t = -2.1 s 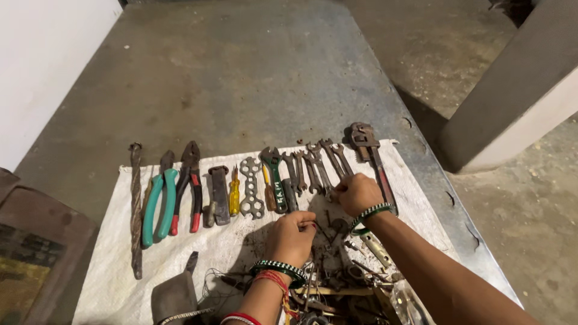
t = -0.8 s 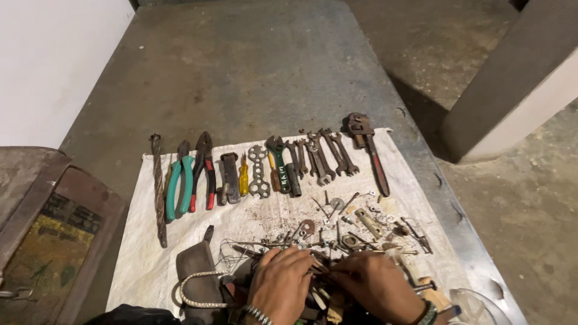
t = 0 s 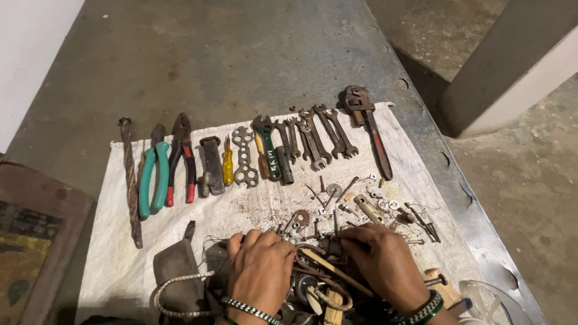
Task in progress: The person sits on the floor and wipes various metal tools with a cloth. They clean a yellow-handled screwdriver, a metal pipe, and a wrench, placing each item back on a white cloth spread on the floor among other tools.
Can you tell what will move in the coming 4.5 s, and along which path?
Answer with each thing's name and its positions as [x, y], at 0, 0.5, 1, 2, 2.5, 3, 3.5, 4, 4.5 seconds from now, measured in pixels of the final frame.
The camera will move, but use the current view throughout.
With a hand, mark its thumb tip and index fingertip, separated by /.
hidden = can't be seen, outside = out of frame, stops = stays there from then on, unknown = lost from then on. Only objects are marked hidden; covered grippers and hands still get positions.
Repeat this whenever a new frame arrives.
pale ribbed metal S-hook: [176, 293] [176, 293] [176, 293] [192, 294] [159, 291] [183, 280] [210, 248] [190, 271] [187, 268]
rusty brown S-hook: [323, 274] [323, 274] [323, 274] [256, 316] outside outside [163, 308] [127, 318] [130, 309]
left hand: [292, 257]/[291, 247] [279, 274]/[282, 245] outside [220, 312]/[233, 281] outside [50, 317]/[72, 311] [83, 289]/[135, 286] outside/[78, 294] [17, 318]/[87, 290]
right hand: [343, 245]/[339, 233] [335, 268]/[333, 251] [358, 303]/[356, 288] outside outside outside outside [209, 321]/outside outside

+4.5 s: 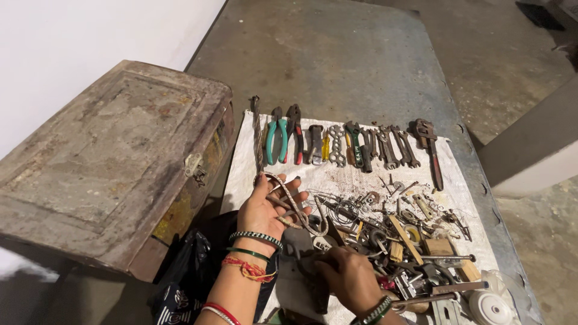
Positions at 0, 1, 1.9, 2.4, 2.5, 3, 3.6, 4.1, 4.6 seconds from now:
pale ribbed metal S-hook: [294, 204] [298, 204] [269, 185] [277, 189] [277, 190] [278, 191] [276, 197] [287, 201] [301, 207]
rusty brown S-hook: [283, 204] [299, 207] [262, 191] [269, 193] [269, 194] [272, 195] hidden hidden hidden
thick black S-hook: [312, 266] [308, 201] [259, 184] [268, 187] [269, 188] [273, 190] [271, 195] [296, 209] [306, 221]
flat grey rectangular block: hidden hidden [294, 219] [344, 204] [360, 209] [366, 209] [375, 224] stops
left hand: [259, 176]/[283, 178] [288, 177]/[303, 183] [235, 170]/[250, 165] [246, 170]/[256, 168] [247, 170]/[258, 169] [250, 171]/[260, 170] [250, 174]/[256, 175] [280, 182]/[285, 184] [292, 186]/[297, 191]
right hand: [319, 264]/[324, 257] [331, 210]/[329, 216] [283, 245]/[300, 216] [349, 230]/[368, 215] [363, 237]/[386, 221] [358, 226]/[366, 209] [308, 230]/[293, 215] [324, 194]/[309, 196] [305, 219]/[302, 221]

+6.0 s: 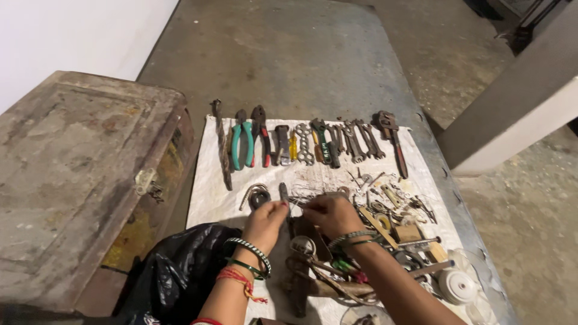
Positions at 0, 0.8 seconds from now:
long wooden-handled tool: [323, 255] [332, 246]
left hand: [285, 205]/[288, 209] [301, 216]/[303, 229]
right hand: [307, 214]/[308, 209] [358, 274]/[355, 265]

